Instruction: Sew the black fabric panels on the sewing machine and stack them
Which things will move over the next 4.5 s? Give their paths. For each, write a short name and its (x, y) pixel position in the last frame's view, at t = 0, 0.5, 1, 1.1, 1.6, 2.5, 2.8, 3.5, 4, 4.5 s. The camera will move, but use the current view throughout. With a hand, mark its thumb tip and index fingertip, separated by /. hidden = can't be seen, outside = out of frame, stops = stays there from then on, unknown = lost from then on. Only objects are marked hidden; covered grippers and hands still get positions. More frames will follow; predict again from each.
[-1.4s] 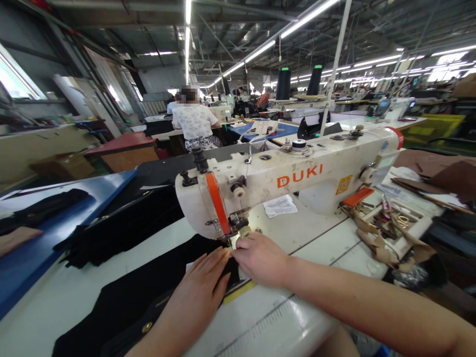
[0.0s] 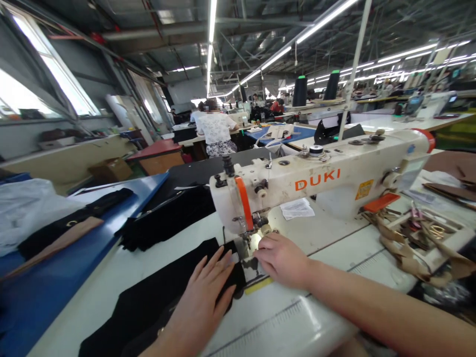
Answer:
black fabric panel: (164, 302) (112, 319) (163, 206) (165, 210) stops
black fabric panel: hidden hidden hidden hidden hidden outside (159, 317) (183, 283) (185, 275) (179, 287)
white label strip: (225, 262) (179, 280) hidden hidden hidden hidden hidden hidden hidden hidden
white label strip: hidden hidden hidden hidden hidden hidden hidden (294, 208) (294, 208) (279, 233)
left hand: (232, 281)/(238, 255) outside/(145, 318) (169, 215)/(164, 204) (161, 241)/(156, 228) outside (166, 333)/(193, 304) (235, 300)/(243, 287) (239, 273)/(237, 245) (242, 273)/(238, 246) (239, 285)/(247, 260)
right hand: (258, 257)/(258, 262) (256, 267)/(255, 274) (258, 264)/(254, 274) (259, 267)/(252, 275) (257, 276)/(251, 278) (257, 267)/(253, 276) (258, 264)/(254, 269) (297, 215)/(295, 217) (302, 208)/(303, 214) (288, 233)/(291, 240)

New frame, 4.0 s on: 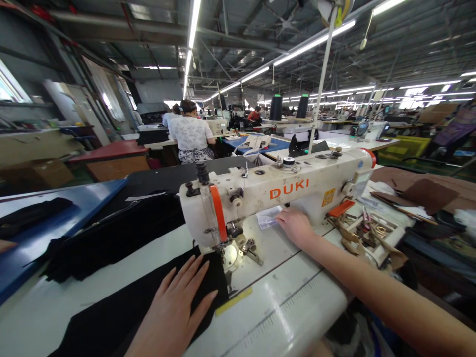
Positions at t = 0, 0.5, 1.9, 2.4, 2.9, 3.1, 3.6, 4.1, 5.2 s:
black fabric panel: (141, 307) (131, 324) (128, 323) (124, 331) (116, 339) (117, 339) (117, 337) (118, 337) (130, 320)
white label strip: (271, 218) (256, 245) (207, 279) (207, 280) (202, 275) (202, 277) (204, 276) (205, 278) (205, 267)
left hand: (214, 295)/(212, 263) (211, 310)/(220, 279) (199, 290)/(212, 290) (204, 286)/(215, 287) (208, 279)/(217, 277) (209, 281)/(219, 280) (209, 283)/(219, 282) (213, 286)/(222, 280) (222, 281)/(225, 263)
right hand: (278, 218)/(279, 224) (265, 245)/(267, 251) (222, 289)/(219, 288) (226, 288)/(224, 293) (227, 308)/(219, 308) (226, 310)/(220, 310) (226, 310)/(220, 310) (228, 282)/(227, 281) (230, 269)/(231, 270)

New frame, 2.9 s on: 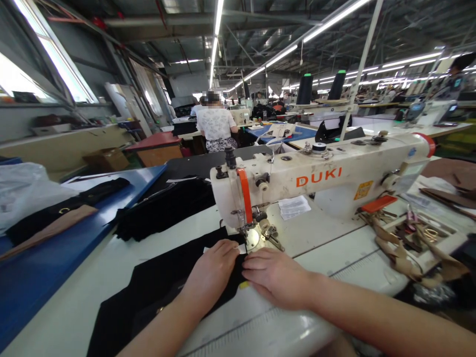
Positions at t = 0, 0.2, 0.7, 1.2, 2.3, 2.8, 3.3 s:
black fabric panel: (164, 288) (164, 288) (164, 287) (165, 287) (172, 276) (171, 275) (173, 271)
left hand: (232, 254)/(240, 255) (233, 256)/(242, 257) (233, 258)/(242, 259) (236, 261)/(245, 258) (244, 258)/(247, 244) (244, 258)/(248, 244) (244, 254)/(248, 240)
right hand: (249, 282)/(242, 281) (248, 283)/(242, 282) (248, 283)/(243, 282) (250, 260)/(249, 259) (252, 249)/(253, 251) stops

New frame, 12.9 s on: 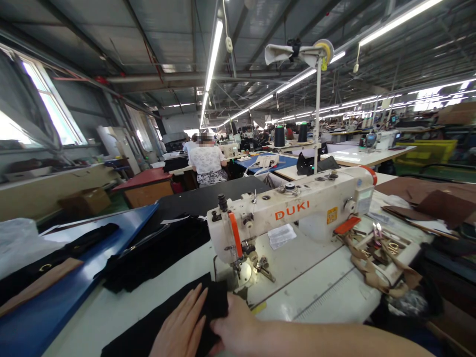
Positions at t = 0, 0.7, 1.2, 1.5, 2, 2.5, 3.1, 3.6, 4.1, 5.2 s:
black fabric panel: (175, 322) (175, 324) (172, 325) (169, 334) (167, 340) (167, 340) (167, 340) (163, 345) (165, 341) (167, 339)
white label strip: hidden (280, 238) (280, 236) (269, 268) (228, 305) (225, 305) (225, 294) (226, 291) (229, 293) (223, 297)
left hand: (201, 327)/(212, 297) (225, 319)/(228, 291) (224, 328)/(227, 294) (225, 326)/(224, 298) (223, 314)/(224, 305) (219, 307)/(220, 300) (221, 298)/(229, 294) (225, 295)/(234, 293) (231, 297)/(240, 300) (239, 311)/(242, 294)
right hand: (208, 332)/(203, 304) (286, 241)/(283, 242) (285, 235)/(286, 240) (274, 268)/(270, 268) (243, 297)/(235, 295) (231, 298)/(235, 294) (244, 298)/(235, 293) (242, 328)/(238, 324) (244, 328)/(239, 326) (244, 297)/(246, 297)

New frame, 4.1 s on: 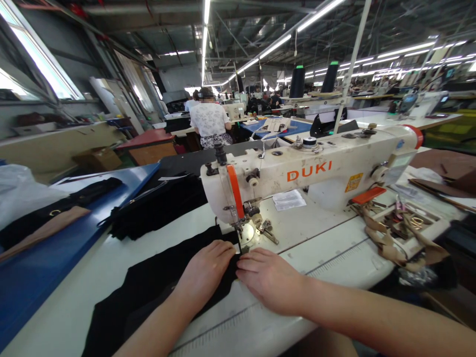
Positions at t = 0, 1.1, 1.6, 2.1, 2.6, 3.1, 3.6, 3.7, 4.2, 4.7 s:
black fabric panel: (160, 288) (163, 285) (169, 273) (171, 272) (172, 267) (155, 294) (110, 270) (86, 180) (161, 201) (161, 201)
white label strip: (227, 250) (221, 252) (225, 242) (224, 242) (222, 239) hidden hidden hidden (171, 178) (171, 178)
left hand: (229, 254)/(239, 256) (237, 266)/(240, 251) (240, 254)/(243, 241) (241, 253)/(243, 240) (240, 249)/(240, 235) (226, 278)/(230, 248) (62, 304)/(92, 273) (71, 187)/(84, 176) (92, 249)/(87, 221) unknown
right hand: (241, 282)/(236, 279) (242, 254)/(244, 254) (246, 244)/(247, 246) (247, 245)/(250, 248) (248, 245)/(250, 247) (250, 248)/(249, 253) (247, 258)/(245, 266) (247, 257)/(246, 267) (250, 267)/(241, 268) (253, 269)/(244, 267)

